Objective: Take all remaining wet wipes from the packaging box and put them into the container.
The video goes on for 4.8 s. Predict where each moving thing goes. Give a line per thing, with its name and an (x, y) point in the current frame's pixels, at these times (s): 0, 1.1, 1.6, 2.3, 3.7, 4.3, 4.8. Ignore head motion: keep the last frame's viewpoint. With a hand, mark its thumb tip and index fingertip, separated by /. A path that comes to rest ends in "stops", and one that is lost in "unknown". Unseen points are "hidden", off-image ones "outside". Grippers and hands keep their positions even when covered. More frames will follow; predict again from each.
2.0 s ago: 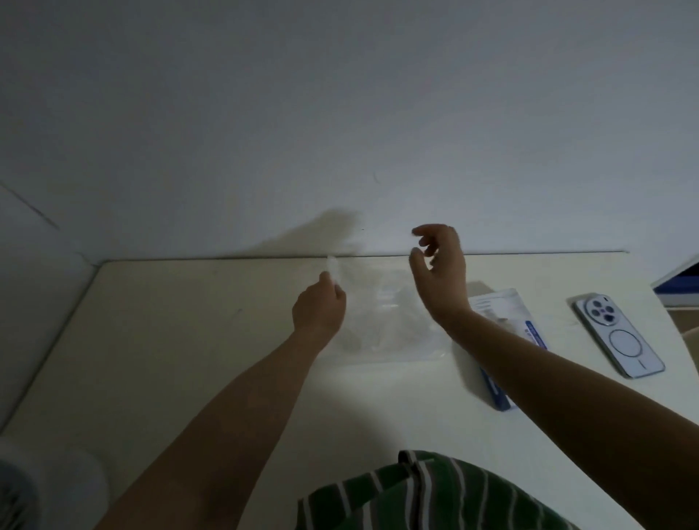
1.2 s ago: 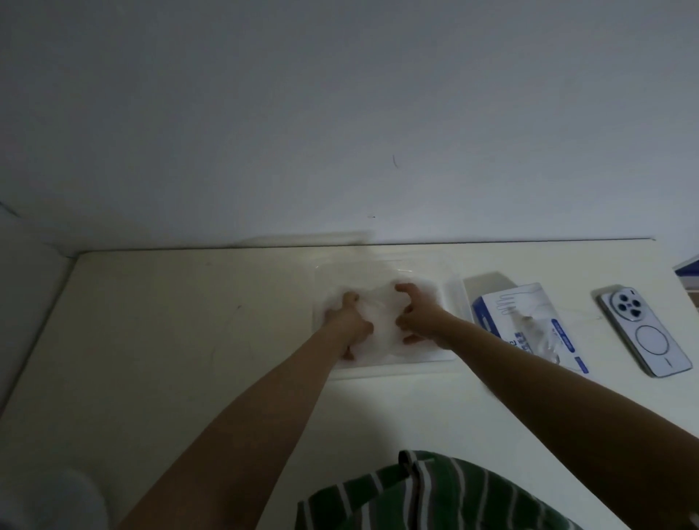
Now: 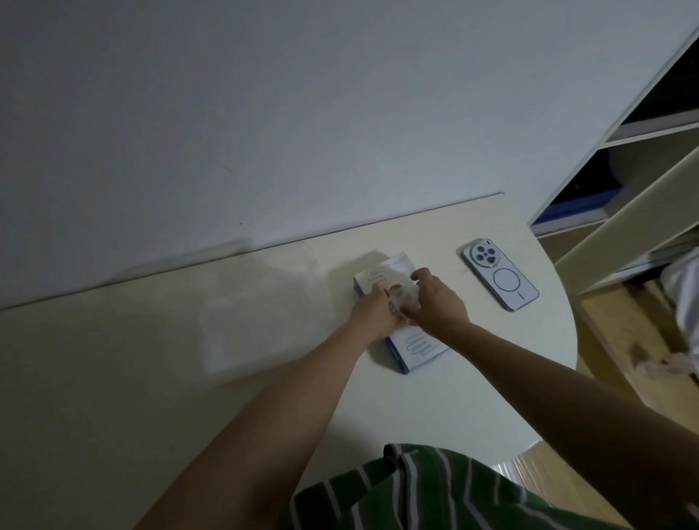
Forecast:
translucent plastic glove: (400, 291) (392, 285) (288, 309) (268, 310) hidden hidden hidden
translucent plastic glove: hidden hidden hidden hidden hidden (402, 309) (426, 261)
left hand: (402, 308)/(383, 290) (358, 248)/(357, 260) (217, 278)/(218, 284) (212, 310)/(221, 287) (387, 288)/(385, 281) (404, 332)/(388, 290) (403, 324)/(388, 290)
right hand: (402, 300)/(413, 281) (392, 242)/(383, 261) (325, 234)/(320, 232) (267, 321)/(264, 288) (415, 301)/(410, 303) (414, 310)/(411, 315) (452, 259)/(446, 262)

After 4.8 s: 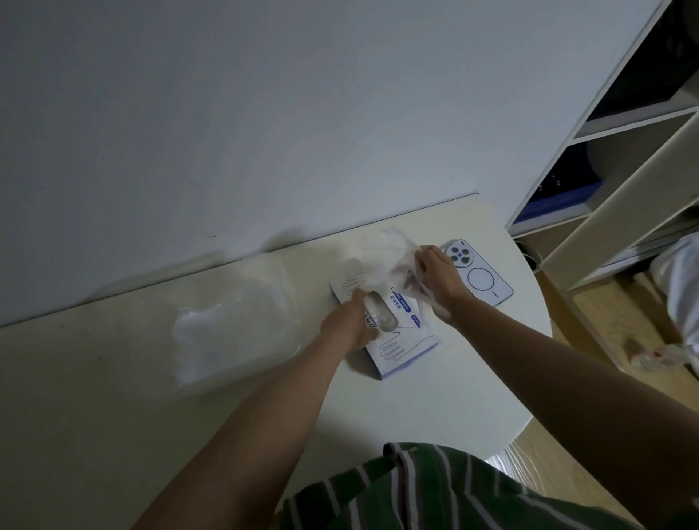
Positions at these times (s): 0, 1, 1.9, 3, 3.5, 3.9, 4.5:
translucent plastic glove: (393, 264) (265, 305) (249, 322) hidden hidden hidden hidden
translucent plastic glove: hidden hidden hidden hidden hidden (382, 304) (369, 312)
left hand: (377, 328)/(362, 295) (218, 267)/(218, 284) (214, 327)/(215, 311) (321, 282)/(324, 276) (376, 327)/(361, 302) (371, 343)/(363, 311) (311, 269)/(349, 300)
right hand: (419, 262)/(413, 265) (276, 299)/(278, 268) (240, 342)/(229, 321) (353, 286)/(351, 291) (386, 313)/(388, 321) (393, 285)/(394, 298) (381, 286)/(379, 304)

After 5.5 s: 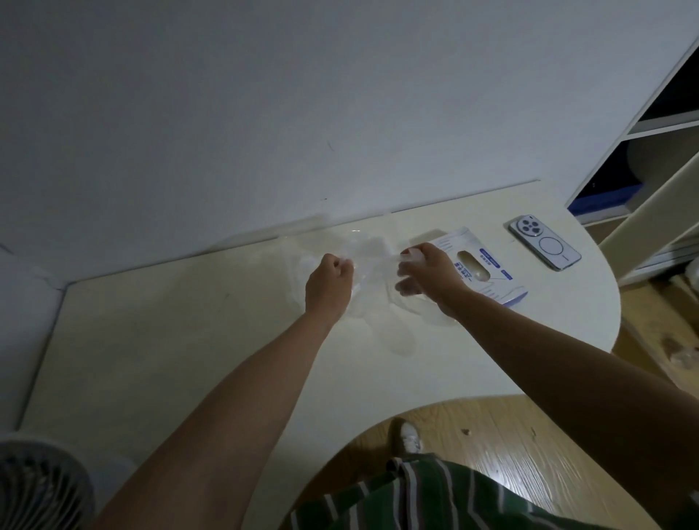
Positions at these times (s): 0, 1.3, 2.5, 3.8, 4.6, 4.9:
translucent plastic glove: (377, 286) (348, 277) hidden hidden hidden hidden
translucent plastic glove: hidden hidden (466, 274) (460, 235) (354, 264) (350, 261)
left hand: (345, 261)/(341, 272) (343, 285)/(318, 267) (451, 258)/(455, 253) (435, 207)/(441, 215) (303, 248)/(300, 255) (315, 263)/(307, 247)
right hand: (404, 266)/(403, 258) (364, 285)/(359, 261) (474, 277)/(467, 268) (469, 210)/(453, 222) (363, 213)/(354, 204) (353, 277)/(342, 260)

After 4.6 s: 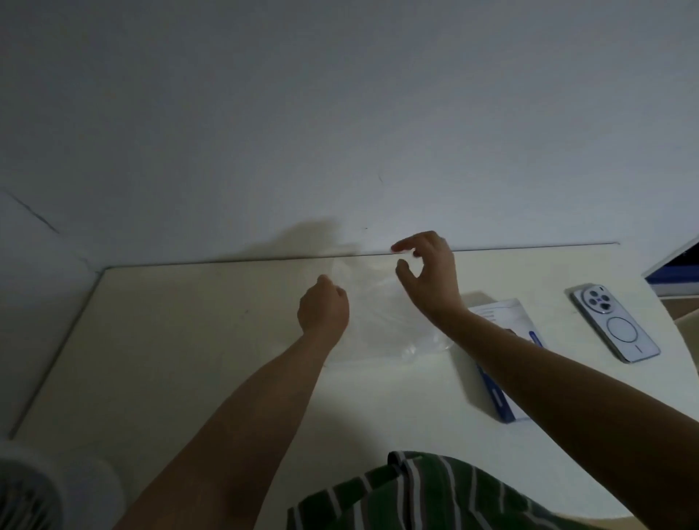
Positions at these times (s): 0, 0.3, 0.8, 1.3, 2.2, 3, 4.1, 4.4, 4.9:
translucent plastic glove: hidden hidden hidden hidden (518, 353) (494, 291) (376, 312) (387, 310) (373, 321)
left hand: (331, 284)/(326, 290) (340, 301)/(335, 282) (372, 326)/(344, 300) (360, 298)/(358, 288) (506, 365)/(490, 334) (475, 267)/(473, 268) (334, 299)/(333, 292) (355, 300)/(361, 294) (369, 351)/(351, 310)
right hand: (403, 262)/(394, 250) (378, 324)/(371, 301) (396, 318)/(395, 308) (387, 299)/(380, 294) (513, 340)/(515, 345) (504, 284)/(500, 298) (383, 303)/(373, 299) (380, 333)/(366, 308) (385, 346)/(388, 304)

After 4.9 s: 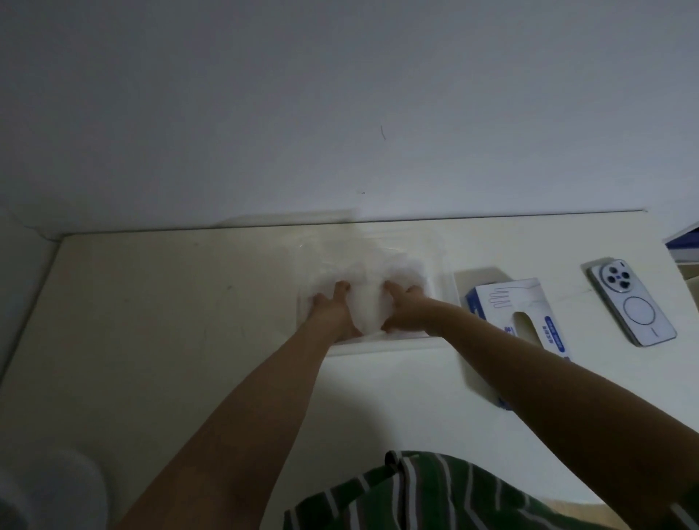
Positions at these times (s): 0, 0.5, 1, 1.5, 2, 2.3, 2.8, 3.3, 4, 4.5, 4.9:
translucent plastic glove: hidden hidden (520, 329) (536, 334) (530, 338) (539, 315) (589, 289) (529, 277) (387, 297) (387, 291) (371, 301)
left hand: (365, 334)/(345, 287) (444, 258)/(443, 255) (518, 333)/(501, 305) (507, 346)/(493, 298) (519, 340)/(498, 301) (523, 349)/(498, 297) (516, 341)/(497, 298) (522, 244)/(521, 252) (317, 278)/(305, 262) (355, 294)/(358, 275) (363, 332)/(348, 283)
right hand: (382, 330)/(385, 281) (465, 253)/(450, 254) (526, 335)/(529, 336) (546, 322)/(547, 326) (527, 331)/(525, 334) (547, 308)/(546, 310) (631, 258)/(609, 258) (552, 246)/(521, 266) (426, 240)/(427, 217) (369, 310)/(357, 292) (386, 315)/(388, 277)

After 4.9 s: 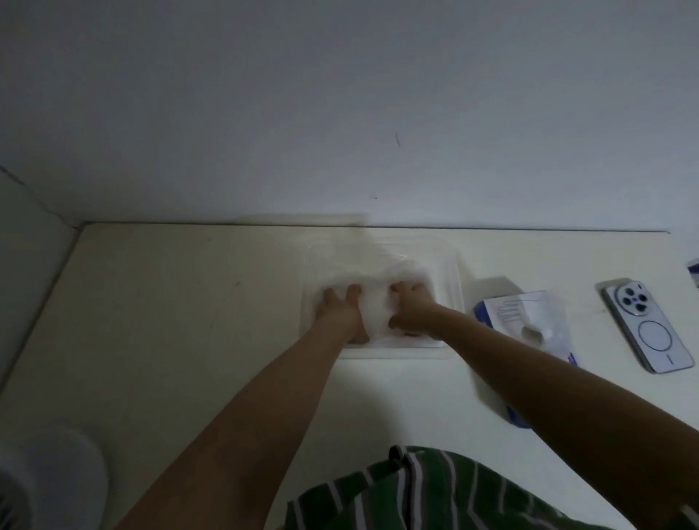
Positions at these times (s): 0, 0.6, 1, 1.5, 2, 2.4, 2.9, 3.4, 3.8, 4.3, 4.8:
translucent plastic glove: (543, 320) (548, 334) (551, 344) (625, 316) (566, 313) (442, 310) (379, 306) (379, 305) (377, 305) hidden hidden
left hand: (366, 337)/(355, 287) (482, 279)/(478, 267) (538, 358)/(537, 336) (531, 358)/(528, 335) (551, 240)/(542, 264) (426, 255)/(428, 265) (333, 264)/(327, 270) (369, 327)/(356, 290) (358, 326)/(353, 292) (506, 297)/(506, 291) (524, 356)/(517, 328)
right hand: (391, 321)/(395, 284) (499, 261)/(504, 262) (562, 338)/(565, 353) (654, 301)/(623, 313) (584, 283)/(551, 296) (457, 292)/(455, 280) (392, 274)/(382, 266) (385, 316)/(380, 283) (381, 317)/(386, 280) (516, 298)/(505, 298) (542, 354)/(541, 368)

